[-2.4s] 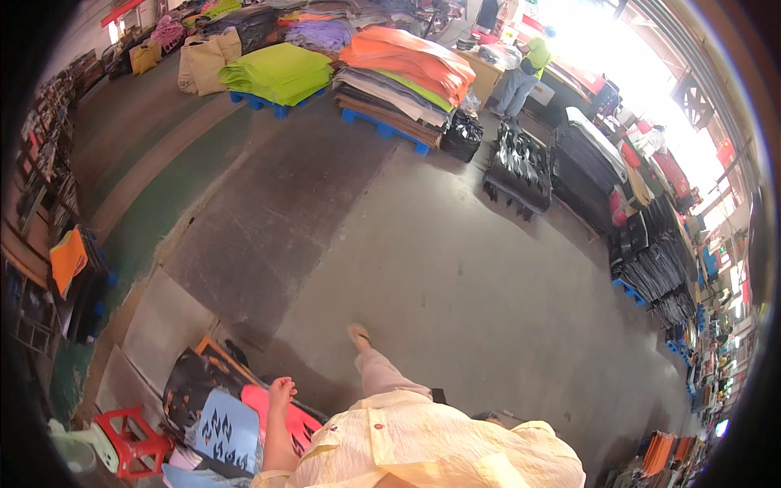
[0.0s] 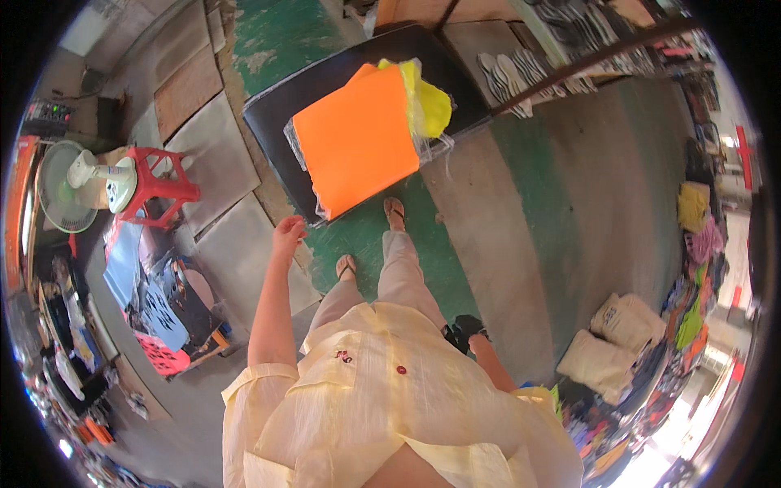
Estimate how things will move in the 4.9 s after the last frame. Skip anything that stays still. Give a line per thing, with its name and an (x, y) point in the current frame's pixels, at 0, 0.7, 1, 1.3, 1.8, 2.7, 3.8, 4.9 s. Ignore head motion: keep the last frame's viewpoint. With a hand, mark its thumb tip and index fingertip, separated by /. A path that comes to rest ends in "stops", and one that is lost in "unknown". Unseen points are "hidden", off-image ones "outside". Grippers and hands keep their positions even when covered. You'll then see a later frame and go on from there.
orange sheet: (356, 140) (357, 140) (360, 140) (358, 131) (344, 67) outside (276, 120) (236, 135)
yellow sheet: (427, 104) (427, 104) (427, 104) (427, 104) (427, 104) (427, 104) (384, 134) (416, 51)
clear plastic film: (427, 144) (427, 144) (427, 144) hidden hidden (320, 106) (339, 139) (345, 156)
left hand: (301, 222)/(301, 219) (336, 206)/(320, 210) (326, 201)/(311, 205) (315, 190)/(315, 196) (250, 43)/(258, 47) unknown
right hand: (460, 317)/(460, 317) (463, 173)/(462, 178) (413, 164)/(420, 164) (412, 154)/(416, 160) outside outside (417, 120)/(418, 121) (466, 3)/(460, 2)

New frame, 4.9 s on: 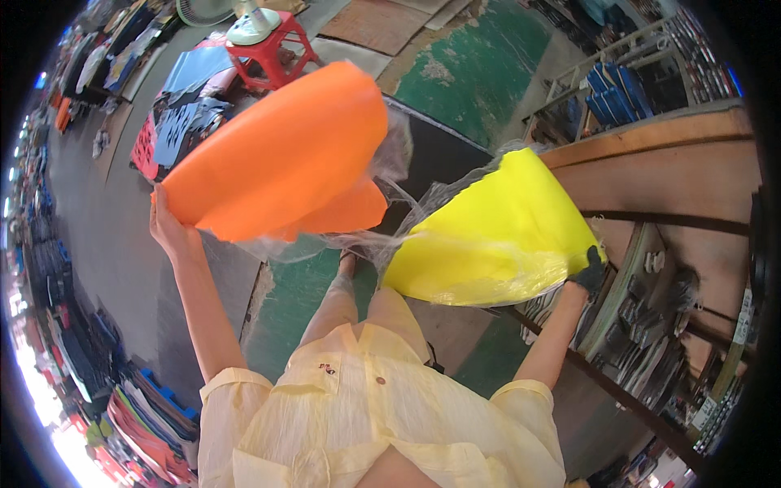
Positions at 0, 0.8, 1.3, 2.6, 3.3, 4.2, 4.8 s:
orange sheet: (287, 159) (116, 306) hidden (279, 232) (354, 207) (346, 212) (358, 221)
yellow sheet: (500, 238) (419, 260) stops
clear plastic film: (354, 244) (266, 321) (329, 253) (525, 239) (511, 223) (478, 275) (495, 215)
left hand: (157, 185)/(167, 181) (50, 326)/(41, 322) unknown
right hand: (588, 246)/(586, 237) (333, 283)/(339, 284) (430, 173)/(417, 171) (682, 210)/(672, 197) (644, 225)/(625, 211) (665, 378)/(658, 376) (645, 179)/(627, 162)

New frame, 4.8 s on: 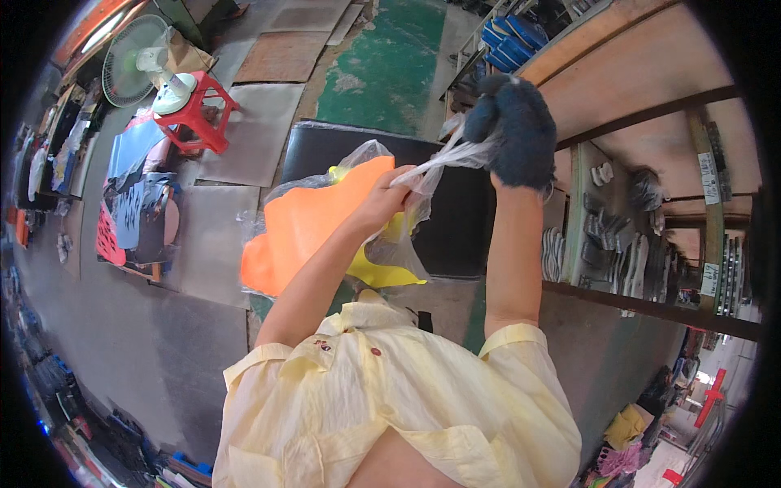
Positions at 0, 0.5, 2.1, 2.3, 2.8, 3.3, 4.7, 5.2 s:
orange sheet: (305, 226) (286, 226) (155, 338) (159, 421) (116, 438) (91, 349) (31, 216) (35, 166)
clear plastic film: (421, 183) (363, 120) (112, 461) outside outside (117, 413) (30, 220) (31, 163)
left hand: (419, 181)/(428, 189) (346, 120)/(354, 138) unknown
right hand: (504, 89)/(484, 85) (421, 186)/(416, 174) (211, 275)/(209, 256) (186, 357)/(183, 348) (111, 379)/(113, 377) (62, 328)/(63, 323) (27, 204)/(30, 202) (35, 151)/(38, 150)

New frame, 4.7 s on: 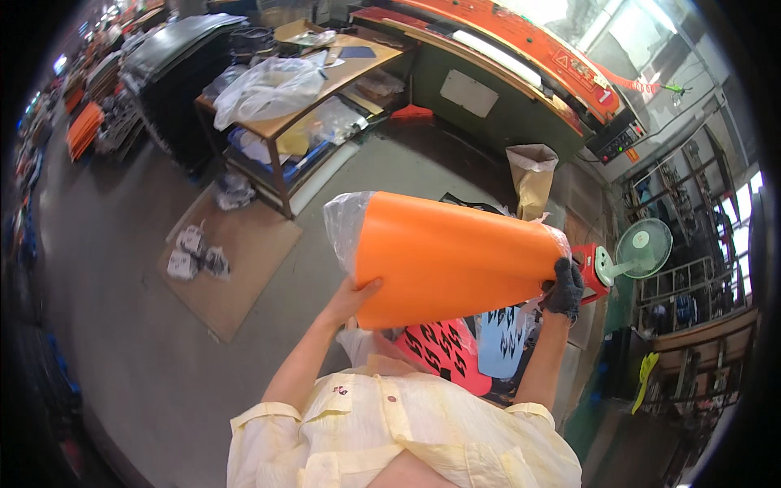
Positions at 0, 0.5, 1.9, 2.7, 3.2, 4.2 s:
orange sheet: (451, 259) (440, 125) (486, 66) (488, 60) (489, 63) (500, 64)
clear plastic film: (344, 226) (379, 84) (456, 47) (460, 37) (458, 38) (474, 35)
left hand: (380, 280)/(384, 274) (392, 118)/(394, 121) (461, 57)/(462, 60) (465, 46)/(464, 49) (462, 48)/(462, 51) (483, 44)/(482, 43)
right hand: (560, 259)/(554, 258) (527, 135)/(523, 142) (522, 85)/(522, 91) (515, 61)/(521, 62) (547, 102)/(551, 106) (522, 89)/(525, 94)

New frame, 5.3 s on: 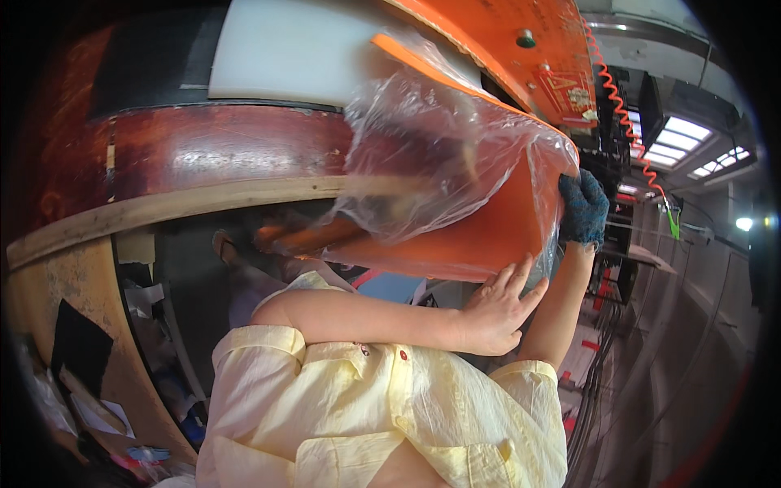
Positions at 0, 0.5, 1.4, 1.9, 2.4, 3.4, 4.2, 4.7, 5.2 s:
orange sheet: (488, 201) (485, 207) (471, 133) (426, 130) (408, 150) (389, 134) (362, 114) (371, 119) (377, 121)
clear plastic film: (421, 152) (456, 178) (393, 61) (313, 48) (338, 104) (322, 68) (251, 49) stops
left hand: (513, 329)/(538, 278) (512, 327)/(541, 280) (419, 28)/(395, 20) (343, 96)/(338, 77) (305, 182)/(283, 169) (297, 182)/(279, 175) (272, 167)/(255, 171) (261, 153)/(248, 174) (252, 142)/(244, 166)
right hand: (563, 179)/(565, 171) (574, 186)/(576, 179) (417, 166)/(430, 174) (354, 165)/(363, 165) (377, 105)/(384, 109) (452, 189)/(453, 192) (443, 63)/(446, 65) (471, 145)/(474, 145) (453, 153)/(447, 161)

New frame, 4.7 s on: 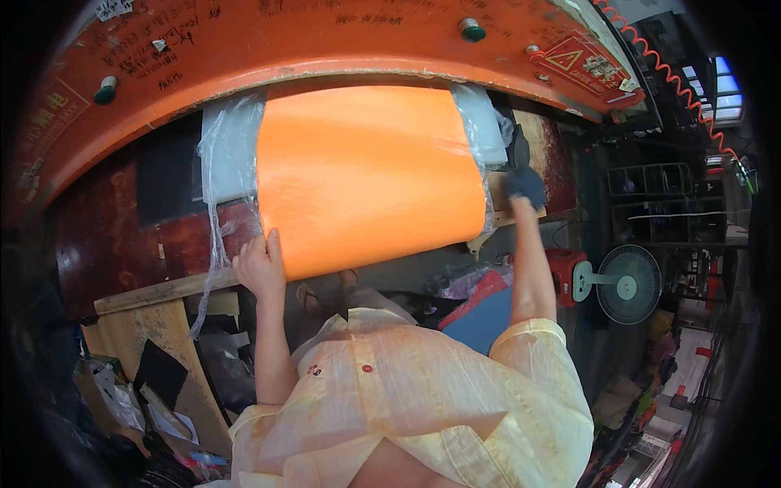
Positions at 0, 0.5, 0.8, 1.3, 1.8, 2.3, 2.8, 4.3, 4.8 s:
orange sheet: (370, 177) (372, 178) (369, 186) (364, 181) (365, 172) (351, 176) (353, 181) (367, 142) (364, 150)
dark metal cutting die: (519, 151) (519, 151) (519, 151) (519, 151) (515, 156) (427, 127) (313, 120) hidden hidden
sliding press table with white cutting board: (311, 195) (311, 195) (311, 195) (311, 195) (311, 195) (311, 195) (311, 195) (298, 160) (288, 153)
left hand: (274, 232)/(269, 249) (262, 225)/(263, 243) (265, 217)/(262, 224) (277, 234)/(264, 247) (287, 241)/(275, 257) (302, 238)/(289, 254) (305, 231)/(292, 246) (282, 145)/(268, 161) (280, 151)/(265, 164)
right hand: (502, 168)/(509, 166) (475, 185)/(475, 195) (462, 147)/(466, 151) (496, 153)/(503, 151) (507, 145)/(526, 139) (422, 106)/(421, 93) (295, 126)/(327, 93) (472, 139)/(478, 140) (467, 145)/(472, 149)

